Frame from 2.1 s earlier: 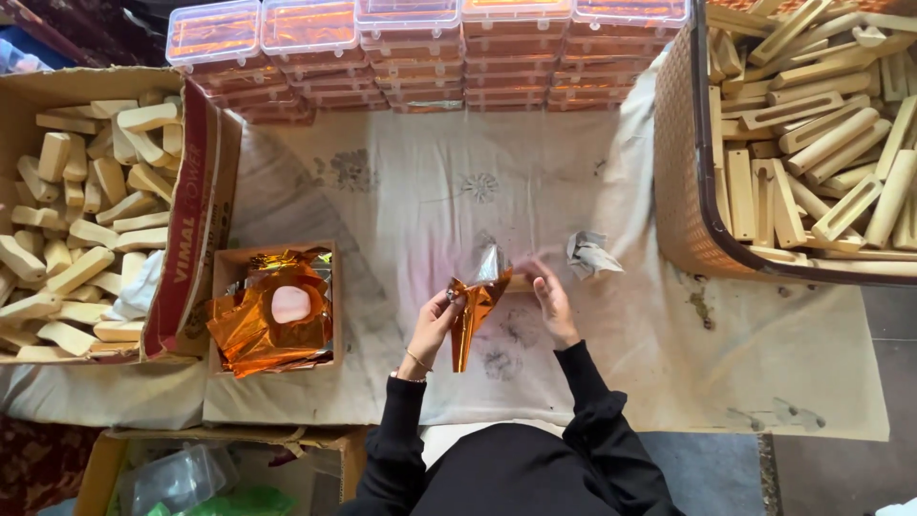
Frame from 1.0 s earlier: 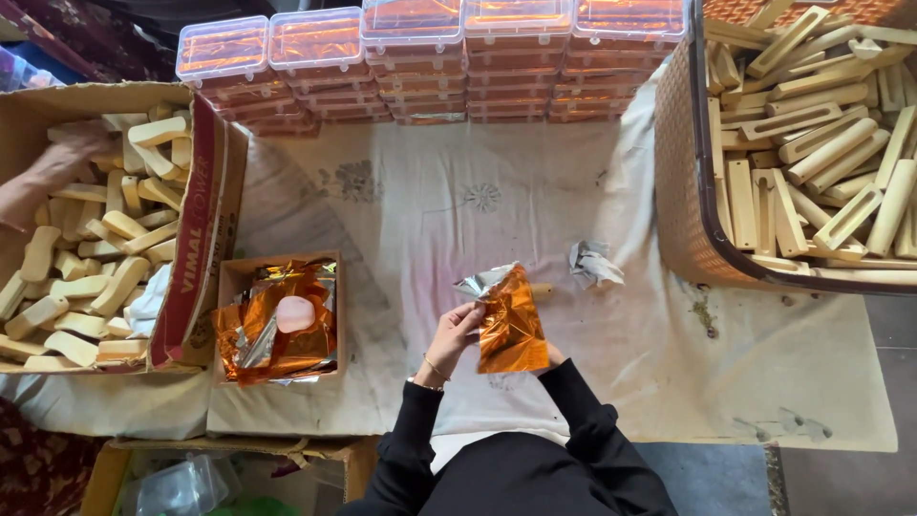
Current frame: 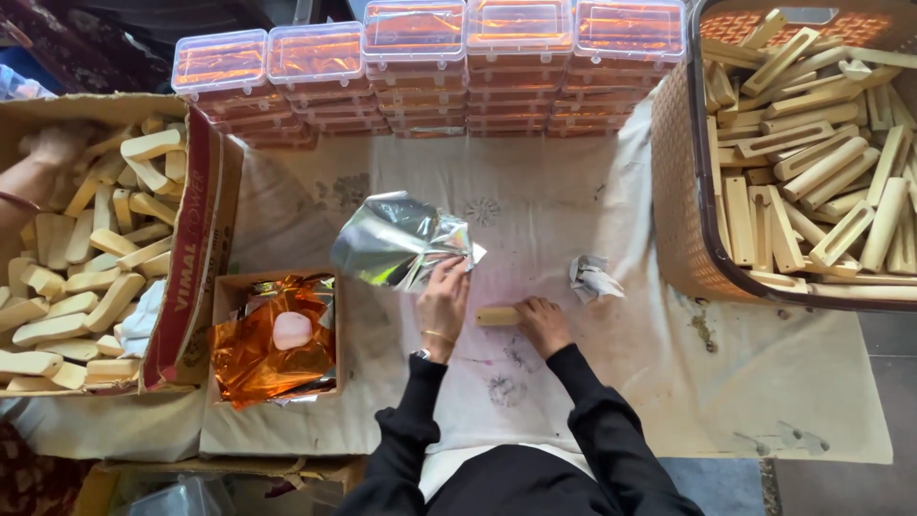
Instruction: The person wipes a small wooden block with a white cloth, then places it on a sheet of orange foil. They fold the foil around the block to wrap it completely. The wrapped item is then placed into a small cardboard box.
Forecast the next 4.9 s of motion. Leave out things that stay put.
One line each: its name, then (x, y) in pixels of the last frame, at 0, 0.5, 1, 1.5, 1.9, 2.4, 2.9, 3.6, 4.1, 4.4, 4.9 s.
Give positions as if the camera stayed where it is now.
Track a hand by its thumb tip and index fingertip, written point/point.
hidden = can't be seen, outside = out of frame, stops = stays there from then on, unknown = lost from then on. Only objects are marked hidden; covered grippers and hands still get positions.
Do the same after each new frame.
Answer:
orange and silver foil sheet: (405, 242) (492, 259) (493, 266) (501, 265) (498, 260) (498, 260) (498, 260) (501, 266) (500, 266) (505, 266) (506, 277)
small wooden block: (504, 315) (536, 344) (536, 325) (494, 308) (492, 306) (499, 300) (499, 300) (499, 300) (496, 301) (502, 297) hidden
left hand: (467, 276)/(466, 261) (494, 316)/(499, 302) (509, 339)/(511, 324) (531, 360)/(523, 334) (479, 333)/(475, 320) (476, 375)/(454, 342) (454, 396)/(446, 368) (463, 306)/(460, 293) (469, 309)/(456, 291) (478, 319)/(479, 288) (481, 308)/(480, 295)
right hand: (518, 329)/(514, 306) (549, 364)/(549, 337) (552, 342)/(555, 315) (511, 321)/(502, 296) (507, 322)/(498, 294) (529, 361)/(557, 320) (536, 382)/(555, 339) (530, 330)/(547, 299) (526, 330)/(543, 301) (521, 326)/(537, 291) (518, 311)/(519, 293)

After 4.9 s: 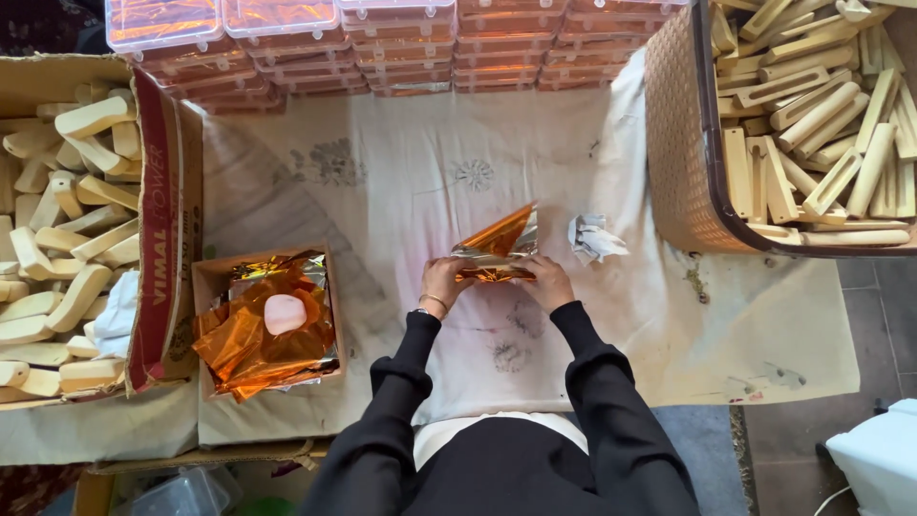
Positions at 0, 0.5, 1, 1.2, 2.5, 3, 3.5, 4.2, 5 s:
orange and silver foil sheet: (499, 247) (498, 252) (489, 245) (495, 242) (493, 261) (495, 267) (492, 263) (493, 243) (490, 239)
left hand: (475, 280)/(473, 266) (470, 265)/(467, 262) (457, 223)/(439, 203) (487, 277)/(488, 268) (478, 280)/(473, 267) (478, 284)/(471, 266) (475, 280)/(456, 267) (465, 275)/(458, 259) (463, 269)/(461, 253)
right hand: (513, 281)/(514, 263) (512, 273)/(513, 261) (511, 273)/(513, 262) (513, 274)/(512, 264) (513, 275)/(512, 258) (511, 280)/(509, 259) (510, 275)/(514, 254) (512, 273)/(521, 250) (517, 263)/(520, 245)

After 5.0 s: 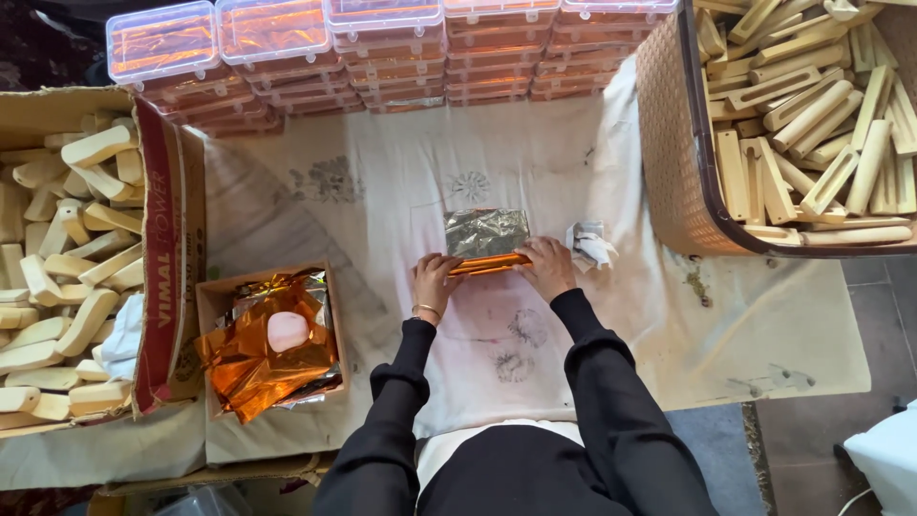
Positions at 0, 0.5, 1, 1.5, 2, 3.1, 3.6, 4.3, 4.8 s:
orange and silver foil sheet: (487, 245) (487, 256) (486, 256) (486, 260) (485, 257) (485, 260) (488, 263) (491, 273) (457, 251)
left hand: (461, 275)/(459, 259) (463, 288)/(462, 273) (462, 275)/(459, 268) (461, 289)/(459, 270) (459, 273)/(448, 264) (457, 266)/(455, 259) (459, 279)/(459, 262) (460, 293)/(461, 271) (437, 285)/(430, 268)

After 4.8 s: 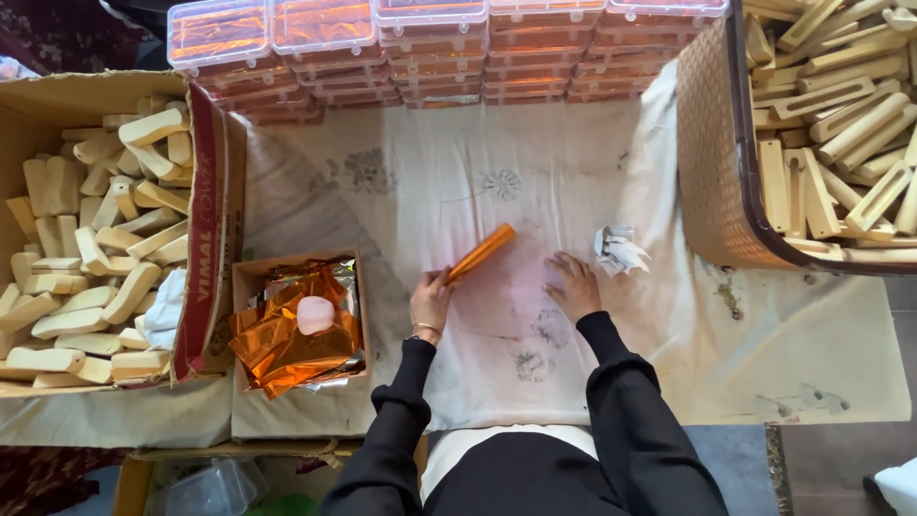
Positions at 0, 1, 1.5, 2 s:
orange and silver foil sheet: (480, 252) (419, 229) stops
left hand: (458, 285)/(452, 269) (405, 262)/(399, 260) (440, 310)/(428, 299) (459, 349)/(464, 339)
right hand: (544, 287)/(548, 259) (544, 290)/(548, 263) (545, 290)/(548, 264) (599, 258)/(608, 233)

